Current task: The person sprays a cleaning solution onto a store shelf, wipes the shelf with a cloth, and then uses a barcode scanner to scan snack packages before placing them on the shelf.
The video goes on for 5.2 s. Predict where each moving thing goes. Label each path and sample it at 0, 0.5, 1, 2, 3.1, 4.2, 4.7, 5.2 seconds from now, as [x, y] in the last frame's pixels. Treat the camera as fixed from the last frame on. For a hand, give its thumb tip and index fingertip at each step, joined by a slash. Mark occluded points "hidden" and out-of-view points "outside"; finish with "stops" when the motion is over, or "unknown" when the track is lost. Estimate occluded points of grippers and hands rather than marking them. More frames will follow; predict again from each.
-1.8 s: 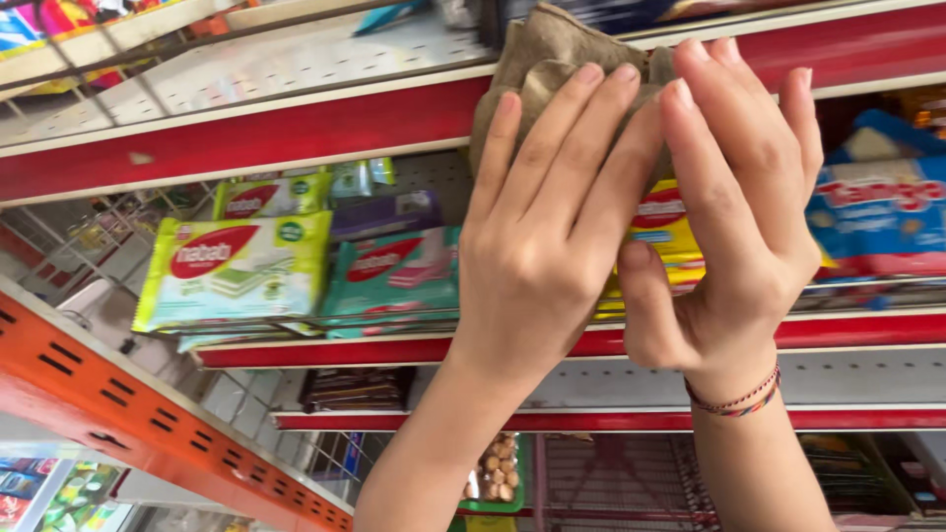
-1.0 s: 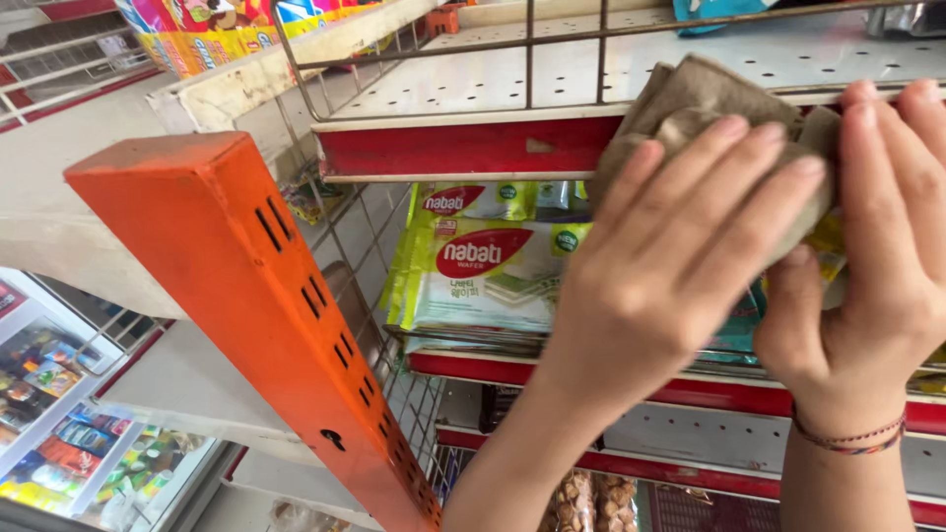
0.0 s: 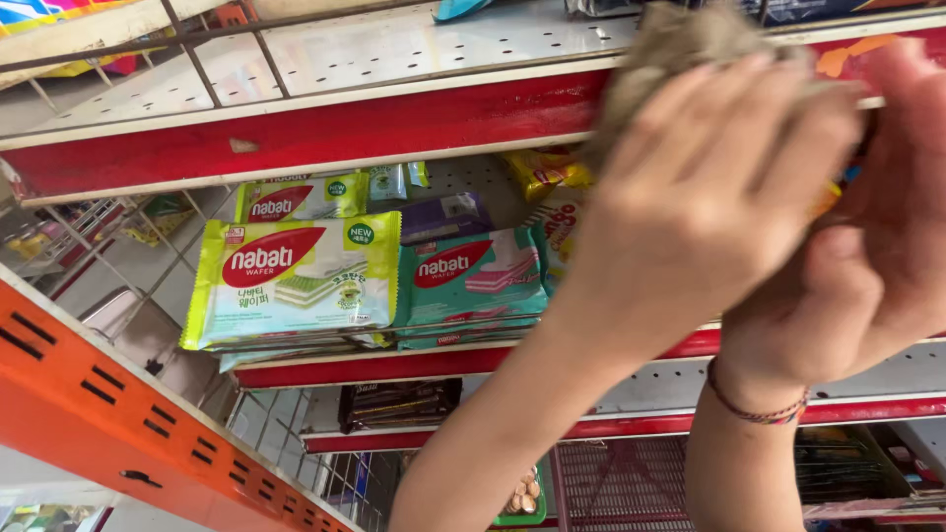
olive-brown cloth: [702, 89] [432, 140] [515, 133] [835, 68] outside outside outside outside
left hand: [806, 166]/[826, 95] [458, 173]/[488, 138] [571, 202]/[585, 153] [888, 142]/outside outside outside outside outside
right hand: [845, 232]/[892, 111] [834, 185]/[809, 172] [576, 242]/[595, 129] [939, 230]/outside outside outside outside outside

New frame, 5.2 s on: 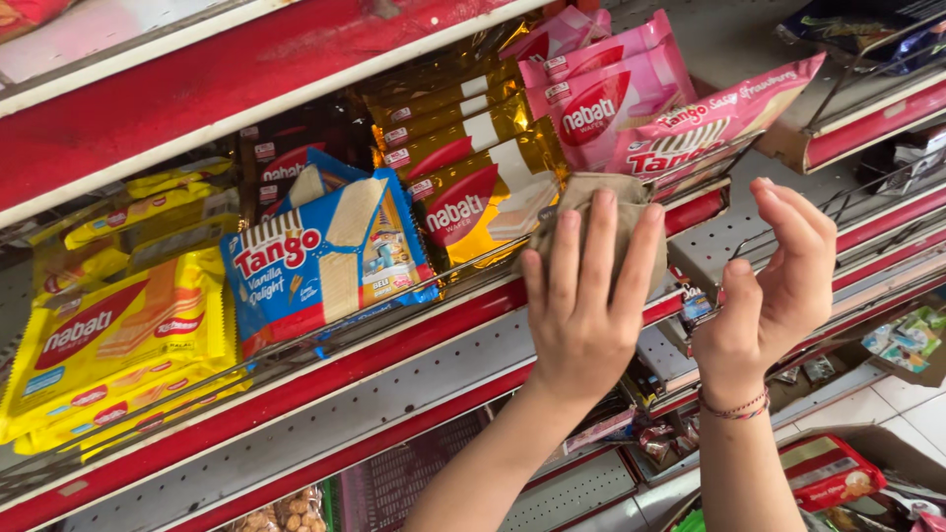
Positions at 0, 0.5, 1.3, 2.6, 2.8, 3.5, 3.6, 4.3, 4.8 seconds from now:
olive-brown cloth: [599, 229] [721, 215] [506, 292] [286, 389] [242, 431] [94, 514] outside outside outside
left hand: [632, 252]/[649, 205] [766, 263]/[785, 205] [533, 306]/[541, 264] [322, 416]/[317, 383] [281, 428]/[254, 410] [126, 530]/[120, 493] outside outside outside
right hand: [737, 258]/[768, 195] [774, 276]/[803, 213] [626, 289]/[647, 208] [409, 324]/[399, 270] [366, 373]/[352, 322] [109, 530]/[77, 489] outside/[45, 508] outside outside

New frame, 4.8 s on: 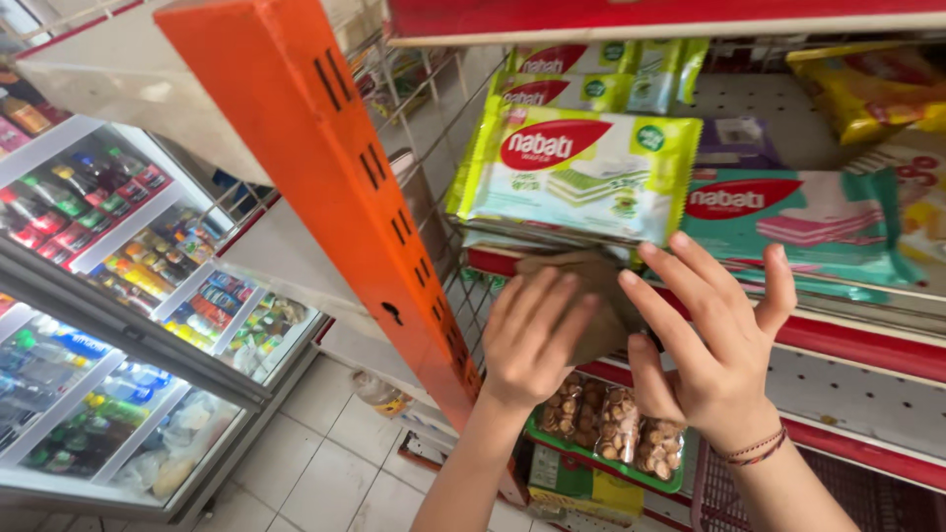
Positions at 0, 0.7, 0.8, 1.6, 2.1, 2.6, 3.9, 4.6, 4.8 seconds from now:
olive-brown cloth: [579, 303] [501, 245] [465, 240] [510, 296] [557, 308] [612, 329] [604, 402] [791, 442] [924, 493]
left hand: [592, 325]/[585, 291] [552, 261]/[546, 235] [501, 270]/[480, 229] [541, 313]/[539, 282] [577, 316]/[588, 293] [606, 351]/[625, 319] [610, 418]/[614, 405] [769, 481]/[794, 471] outside/[923, 525]
right hand: [642, 326]/[630, 277] [608, 286]/[598, 233] [611, 287]/[598, 232] [624, 349]/[617, 295] [721, 389]/[748, 341] [720, 362]/[765, 313] [786, 485]/[795, 464] outside outside

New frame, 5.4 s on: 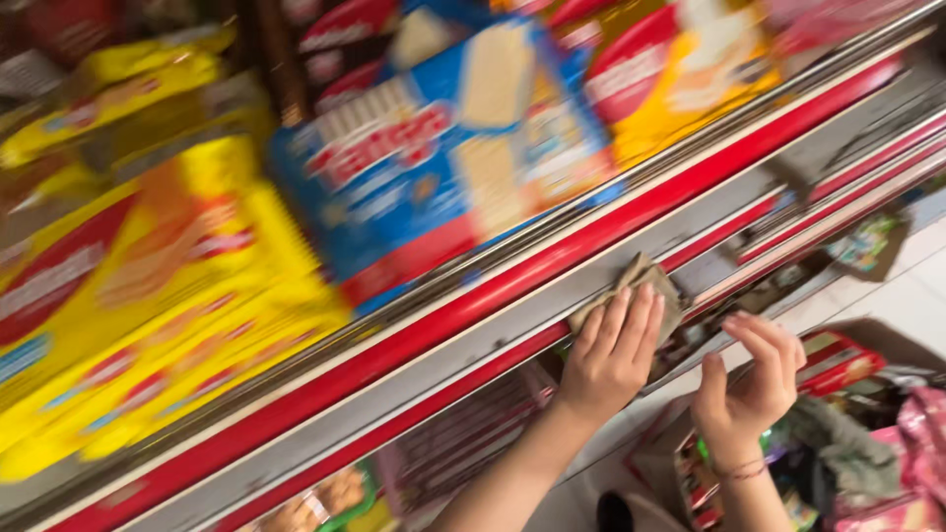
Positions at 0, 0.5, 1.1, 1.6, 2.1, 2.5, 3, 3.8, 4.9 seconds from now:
olive-brown cloth: [630, 301] [773, 248] [887, 267] [871, 451] [896, 438] [904, 450] outside hidden hidden
grey-green checkered cloth: [843, 452] [843, 452] [843, 452] [843, 452] [815, 390] [878, 370] [860, 416] [708, 322] [732, 234]
left hand: [643, 327]/[651, 291] [752, 278]/[759, 245] [814, 301]/[814, 264] [795, 424]/[784, 400] [780, 389]/[802, 364] [847, 390]/[832, 364] [888, 410]/[872, 381] [694, 356]/[706, 314] [765, 258]/[776, 233]
right hand: [706, 345]/[725, 324] [803, 339]/[826, 312] [848, 368]/[869, 326] [845, 468]/[852, 458] [877, 450]/[875, 450] [870, 454]/[906, 458] [882, 398]/[850, 374] [763, 356]/[740, 326] [824, 249]/[817, 227]

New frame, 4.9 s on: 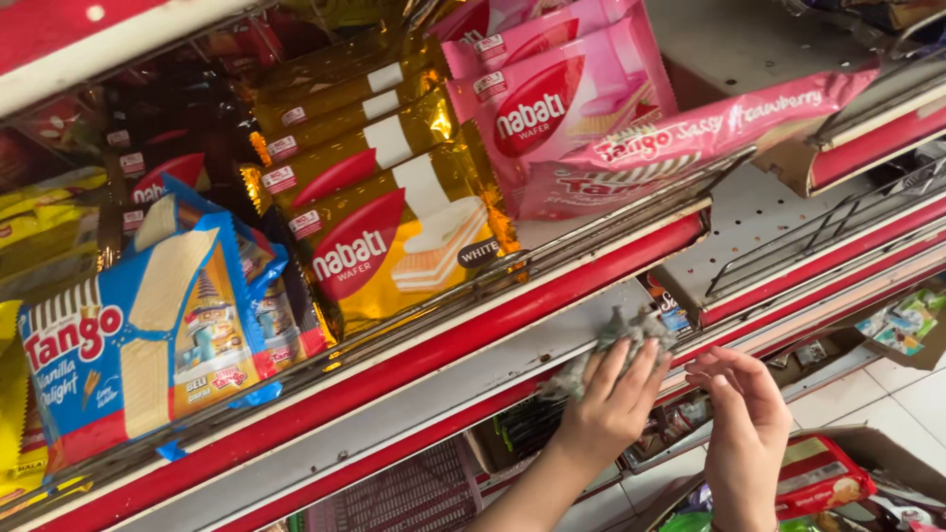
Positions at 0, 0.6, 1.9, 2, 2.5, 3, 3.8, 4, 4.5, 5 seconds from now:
grey-green checkered cloth: [613, 352] [632, 329] [577, 347] [538, 360] [304, 473] outside outside outside outside outside
left hand: [651, 379]/[665, 355] [658, 372]/[680, 345] [625, 387]/[635, 360] [589, 401]/[599, 372] [390, 481]/[399, 449] outside outside outside outside outside
right hand: [719, 377]/[715, 351] [701, 388]/[693, 361] [674, 408]/[673, 385] [644, 406]/[644, 383] [428, 469]/[423, 448] outside outside outside outside outside

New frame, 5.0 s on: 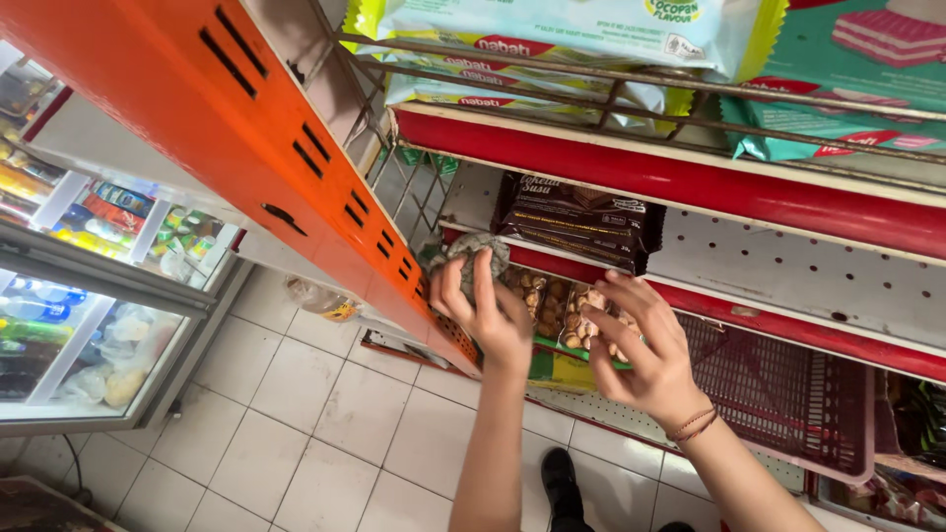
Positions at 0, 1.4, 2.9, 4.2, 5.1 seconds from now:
grey-green checkered cloth: [467, 263] [596, 196] outside outside outside
left hand: [487, 280]/[490, 254] [657, 252]/[684, 220] outside outside outside
right hand: [603, 336]/[587, 309] [768, 253]/[786, 207] outside unknown

